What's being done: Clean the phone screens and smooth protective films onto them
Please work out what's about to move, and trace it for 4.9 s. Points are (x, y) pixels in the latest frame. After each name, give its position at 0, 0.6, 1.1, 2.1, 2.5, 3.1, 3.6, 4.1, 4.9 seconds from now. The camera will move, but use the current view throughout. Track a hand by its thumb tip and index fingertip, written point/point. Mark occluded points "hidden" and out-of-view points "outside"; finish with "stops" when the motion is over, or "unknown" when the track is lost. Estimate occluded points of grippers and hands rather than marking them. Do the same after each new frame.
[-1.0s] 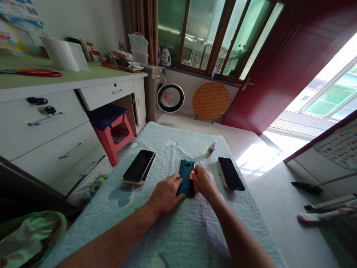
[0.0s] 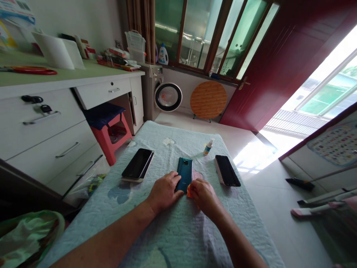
orange cleaning cloth: (190, 191) (182, 192) (181, 192) (186, 192) (189, 186) (185, 165) (180, 181) (179, 161) (176, 179)
left hand: (182, 192)/(182, 178) (175, 184)/(182, 181) (173, 184)/(182, 180) (172, 184)/(182, 179) (179, 188)/(181, 182) (183, 195)/(184, 199) (186, 203)/(189, 201) (193, 210)/(193, 195) (196, 215)/(194, 196)
right hand: (193, 191)/(190, 196) (184, 189)/(183, 191) (184, 190)/(184, 191) (189, 192)/(188, 193) (192, 185)/(191, 189) (188, 163)/(185, 167) (180, 182)/(178, 186) (181, 161)/(177, 163) (174, 180)/(174, 183)

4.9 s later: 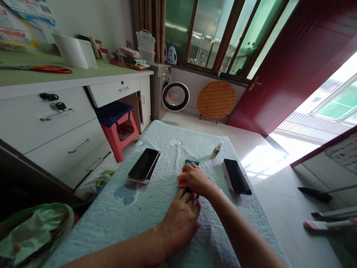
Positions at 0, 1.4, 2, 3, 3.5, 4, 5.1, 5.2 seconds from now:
orange cleaning cloth: (182, 182) (184, 165) (189, 158) (196, 161) (198, 166) (199, 189) (190, 170) (190, 177)
left hand: (202, 223)/(201, 202) (191, 197)/(194, 200) stops
right hand: (180, 183)/(181, 186) (183, 166)/(182, 167) (190, 158)/(188, 160) (197, 160)/(194, 162) (199, 166)/(196, 166) (201, 193)/(197, 196) (191, 173)/(187, 178) (191, 179)/(187, 184)

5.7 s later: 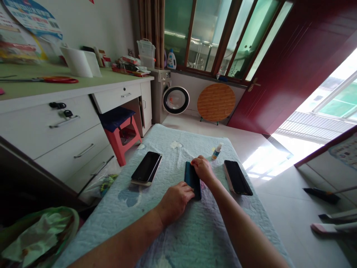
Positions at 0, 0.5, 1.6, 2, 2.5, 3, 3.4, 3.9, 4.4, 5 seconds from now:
teal-backed smartphone: (192, 179) (192, 180) (192, 180) (192, 178) (193, 180) (193, 180) (194, 180) (193, 179) (194, 178) (186, 170)
orange cleaning cloth: (192, 163) (185, 172) (199, 183) (193, 189) (204, 181) (216, 182) (216, 186) (225, 193) stops
left hand: (192, 197)/(195, 201) (188, 195)/(190, 179) (187, 200)/(191, 185) (188, 198)/(189, 186) (188, 199)/(190, 186) (201, 200)/(191, 176) (202, 198)/(189, 174) (201, 193)/(190, 173) (201, 192)/(192, 181) (186, 185)/(185, 174)
right hand: (194, 163)/(190, 165) (186, 174)/(183, 178) (198, 184)/(195, 187) (191, 191)/(188, 196) (201, 180)/(198, 182) (211, 178)/(208, 181) (208, 182)/(208, 185) (202, 185)/(197, 187) (205, 184)/(198, 180) (193, 184)/(192, 179)

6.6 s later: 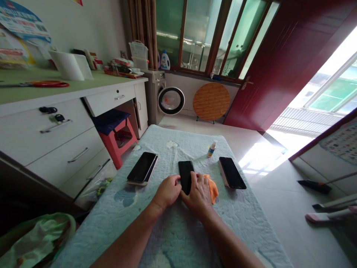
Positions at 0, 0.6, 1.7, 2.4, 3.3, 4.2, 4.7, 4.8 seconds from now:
teal-backed smartphone: (187, 176) (185, 181) (231, 167) (229, 168) (229, 168) (233, 171) stops
orange cleaning cloth: (212, 188) (212, 188) (212, 188) (212, 188) (212, 188) (208, 180) stops
left hand: (177, 186)/(182, 178) (171, 177)/(175, 168) (175, 173)/(176, 167) (176, 173)/(177, 168) (176, 173)/(178, 169) (150, 167)/(143, 158) stops
right hand: (182, 188)/(191, 174) (186, 195)/(189, 175) (230, 175)/(238, 162) (228, 177)/(236, 165) (226, 176)/(236, 166) (203, 185)/(201, 177) (202, 187)/(200, 180) (202, 186)/(200, 180)

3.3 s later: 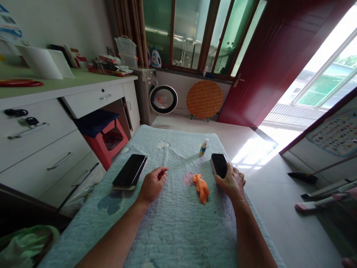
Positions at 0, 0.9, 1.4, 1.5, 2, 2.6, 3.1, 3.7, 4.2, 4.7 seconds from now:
orange cleaning cloth: (201, 188) (197, 181) (196, 181) stops
black smartphone: (130, 170) (131, 169) (131, 169) (131, 169) (134, 169) (137, 169) (165, 174) (166, 183) (166, 187) (166, 187)
left hand: (166, 174)/(168, 171) (138, 170)/(130, 161) (139, 170)/(130, 161) (140, 170)/(130, 161) (141, 171)/(132, 161) (143, 172)/(131, 161) (169, 180)/(162, 166) (171, 197)/(166, 171) (161, 207)/(170, 175) (160, 207)/(169, 174)
right hand: (218, 174)/(227, 164) (194, 185)/(192, 177) (194, 187)/(192, 180) (194, 187)/(192, 180) (194, 186)/(192, 180) (193, 187)/(191, 180) (193, 187)/(191, 180) (194, 186)/(192, 181) (196, 183)/(191, 181) (196, 183)/(192, 181)

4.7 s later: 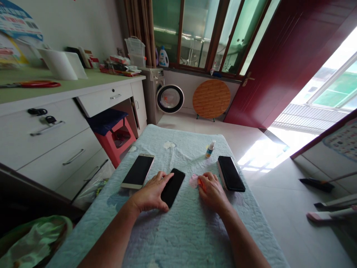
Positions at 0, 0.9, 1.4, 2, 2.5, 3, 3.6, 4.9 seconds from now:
orange cleaning cloth: (200, 182) (194, 182) (186, 184) (189, 180) (191, 182) (196, 184) (200, 181) (187, 182)
black smartphone: (172, 188) (183, 185) stops
left hand: (166, 208)/(175, 175) (184, 201)/(182, 173) (182, 200)/(186, 177) (184, 199)/(186, 182) (184, 197)/(186, 182) (184, 194)/(187, 182) (182, 191)/(185, 181) (182, 205)/(182, 180)
right hand: (202, 186)/(198, 184) (198, 185)/(196, 186) (193, 193)/(186, 181) (198, 187)/(189, 181) (197, 183)/(197, 173) (201, 177)/(200, 177) (208, 177)/(203, 174) (189, 183)/(186, 184)

